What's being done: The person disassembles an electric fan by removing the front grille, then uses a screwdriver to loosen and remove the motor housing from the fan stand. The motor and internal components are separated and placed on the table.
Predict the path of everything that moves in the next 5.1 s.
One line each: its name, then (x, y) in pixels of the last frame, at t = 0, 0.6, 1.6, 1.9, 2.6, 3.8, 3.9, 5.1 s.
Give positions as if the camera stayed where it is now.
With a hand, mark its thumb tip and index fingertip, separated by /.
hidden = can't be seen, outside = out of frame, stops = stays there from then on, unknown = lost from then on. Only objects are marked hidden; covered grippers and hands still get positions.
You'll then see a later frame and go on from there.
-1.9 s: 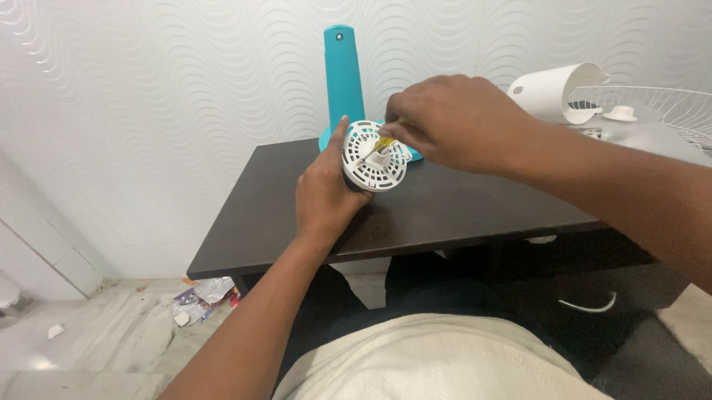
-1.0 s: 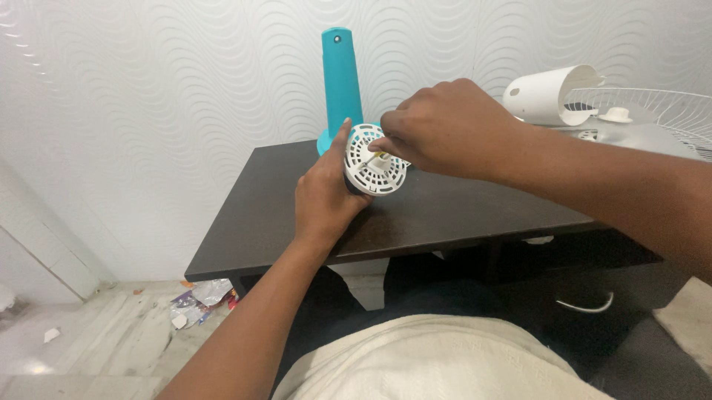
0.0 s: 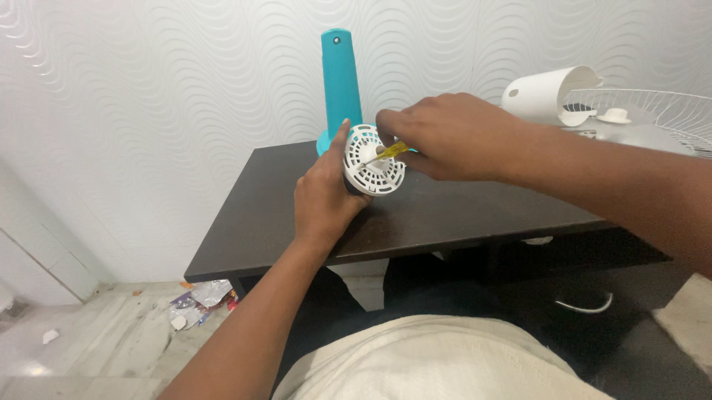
yellow screwdriver: (390, 151) (382, 156) (390, 150) (379, 157) (375, 148) (426, 116) (416, 117) (406, 125)
left hand: (374, 196)/(344, 118) (374, 202)/(349, 121) (378, 200)/(353, 121) (374, 200)/(348, 119) (371, 198)/(343, 117) (372, 186)/(325, 117) (376, 184)/(326, 117) (376, 189)/(333, 115)
right hand: (396, 163)/(388, 134) (396, 168)/(422, 150) (397, 169)/(398, 136) (394, 167)/(421, 148) (395, 163)/(389, 135) (434, 118)/(417, 108) (423, 120)/(411, 110) (403, 119)/(421, 118)

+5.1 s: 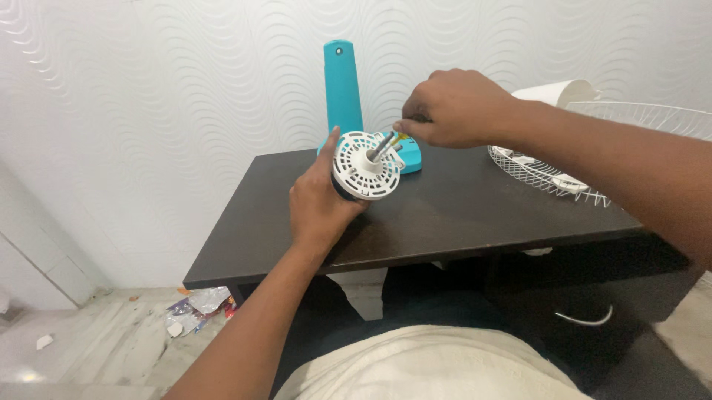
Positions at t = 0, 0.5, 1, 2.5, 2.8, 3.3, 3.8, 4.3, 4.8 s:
fan motor with white round plate: (365, 168) (386, 188) (389, 186) (383, 191) (383, 191) (387, 188) (382, 179) (414, 151) (428, 138)
yellow screwdriver: (398, 138) (461, 168) (493, 205) stops
white plastic neck bracket: hidden (507, 132) (500, 134) (360, 136) (332, 141) (308, 164) (301, 154) (330, 174) (370, 194)
left hand: (375, 197)/(334, 123) (378, 215)/(378, 141) (375, 209)/(382, 143) (356, 162)/(341, 117) (338, 154)/(337, 139) (310, 167)/(306, 160) (297, 156)/(307, 151) (328, 172)/(332, 164) (370, 200)/(368, 192)
right hand: (402, 129)/(420, 128) (465, 164)/(476, 164) (498, 147)/(511, 145) (381, 141)/(381, 125) (380, 152)/(372, 116) (401, 236)/(404, 136) (395, 215)/(394, 139) (450, 130)/(401, 146) (477, 129)/(417, 141)

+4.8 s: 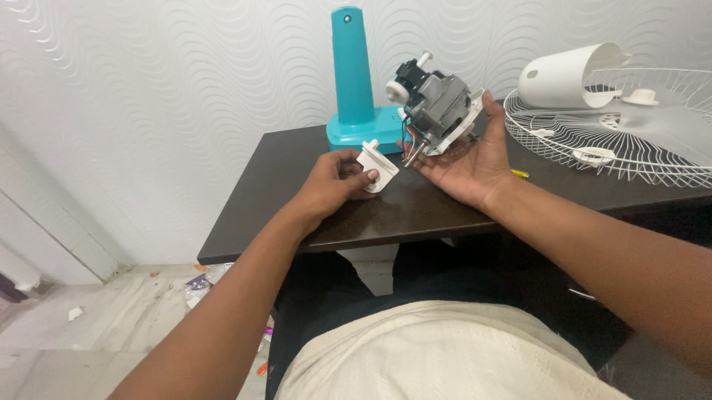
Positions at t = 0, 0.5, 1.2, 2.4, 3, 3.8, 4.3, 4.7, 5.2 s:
fan motor with white round plate: (437, 106) (444, 100) (446, 100) (429, 110) (411, 110) (389, 85) (384, 106) (387, 109) (368, 117)
white plastic neck bracket: (377, 167) (390, 166) (394, 164) (405, 159) (392, 161) (384, 151) (396, 168) (400, 170) (390, 177)
left hand: (377, 173)/(375, 165) (388, 188)/(384, 171) (382, 178)/(375, 166) (408, 177)/(388, 152) (406, 164)/(403, 159) (396, 149)/(397, 146) (405, 165)/(393, 146) (402, 171)/(369, 173) (363, 156)/(317, 110)
right hand: (489, 92)/(425, 111) (500, 90)/(426, 110) (497, 92)/(428, 112) (479, 94)/(419, 112) (448, 90)/(407, 111) (388, 116)/(381, 94) (388, 139)/(412, 89) (391, 143)/(416, 85) (378, 152)/(400, 86)

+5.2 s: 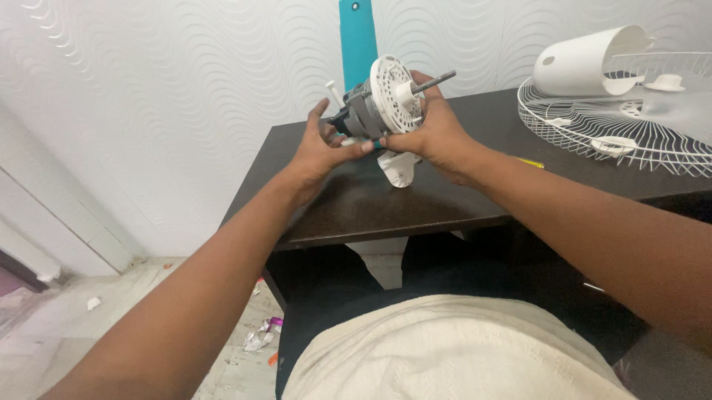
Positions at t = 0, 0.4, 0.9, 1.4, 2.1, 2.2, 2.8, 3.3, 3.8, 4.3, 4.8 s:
fan motor with white round plate: (376, 107) (361, 120) (344, 119) (335, 116) (331, 116) (330, 116) (358, 115) (350, 126) (337, 135) (298, 137) (295, 157)
white plastic neck bracket: (398, 168) (401, 178) (410, 177) (406, 147) (405, 147) (406, 147) (396, 149) (399, 149) (384, 140) (357, 139) (347, 157)
left hand: (370, 146)/(325, 100) (342, 114)/(352, 120) (319, 110)/(336, 119) (310, 108)/(331, 119) (305, 107)/(325, 118) (305, 107)/(325, 116) (340, 117)/(351, 122) (353, 143)/(327, 109) (348, 149)/(312, 91) (315, 144)/(289, 103) (305, 129)/(285, 143)
right hand: (386, 143)/(410, 74) (367, 152)/(384, 95) (408, 183)/(435, 145) (408, 154)/(407, 127) (400, 146)/(402, 120) (401, 148)/(400, 122) (396, 146)/(400, 121) (398, 145)/(401, 125) (386, 146)/(390, 128) (355, 134)/(349, 120) (342, 151)/(341, 146)

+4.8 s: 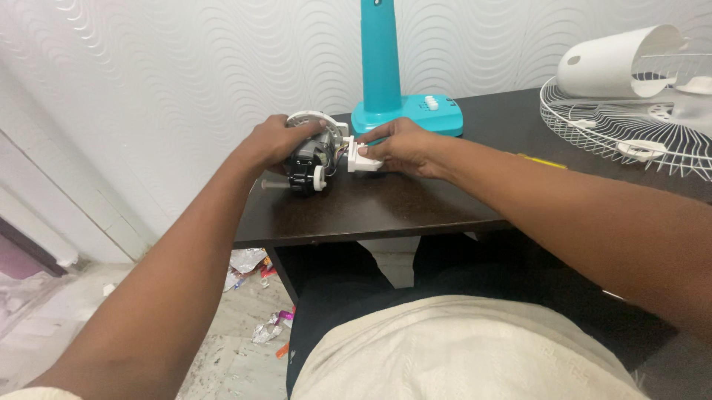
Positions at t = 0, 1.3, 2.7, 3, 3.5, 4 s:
white plastic neck bracket: (363, 156) (367, 147) (358, 134) (358, 132) (358, 134) (358, 129)
teal fan stand: (383, 80) (383, 89) (471, 110) (476, 98) (483, 88) (475, 107)
left hand: (321, 126)/(301, 139) (371, 174)/(355, 136) (371, 160)/(348, 130) (373, 158)/(348, 130) (368, 164)/(348, 128) (370, 154)/(348, 128)
right hand: (358, 150)/(357, 144) (364, 52)/(400, 20) (419, 143)/(404, 123) (418, 144)/(404, 119) (417, 143)/(403, 113) (418, 141)/(409, 118)

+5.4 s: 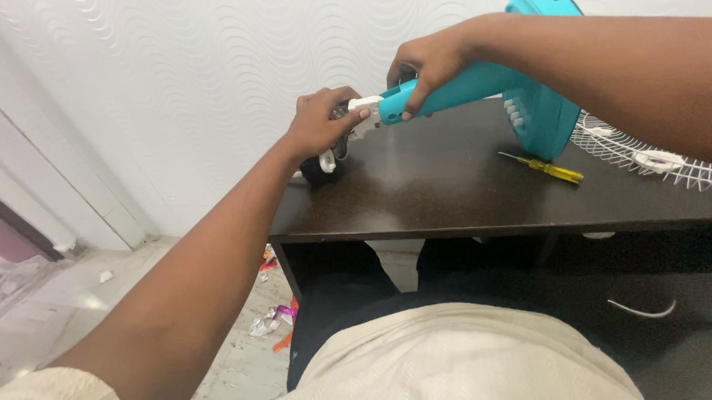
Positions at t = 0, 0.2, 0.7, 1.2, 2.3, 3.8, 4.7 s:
white plastic neck bracket: (365, 112) (361, 110) (370, 113) (374, 126) (372, 133) (369, 128) (370, 126)
teal fan stand: (493, 80) (488, 82) (504, 63) (497, 105) (490, 96) (476, 100) (476, 100)
left hand: (369, 114)/(360, 112) (370, 113)/(360, 110) (373, 129)/(360, 113) (393, 154)/(373, 112) (382, 164)/(377, 131) (380, 160)/(377, 126) (381, 158)/(376, 126)
right hand: (415, 121)/(406, 97) (406, 119)/(401, 92) (409, 131)/(391, 95) (394, 155)/(400, 120) (414, 162)/(403, 116) (592, 123)/(577, 117) (603, 63)/(614, 55)

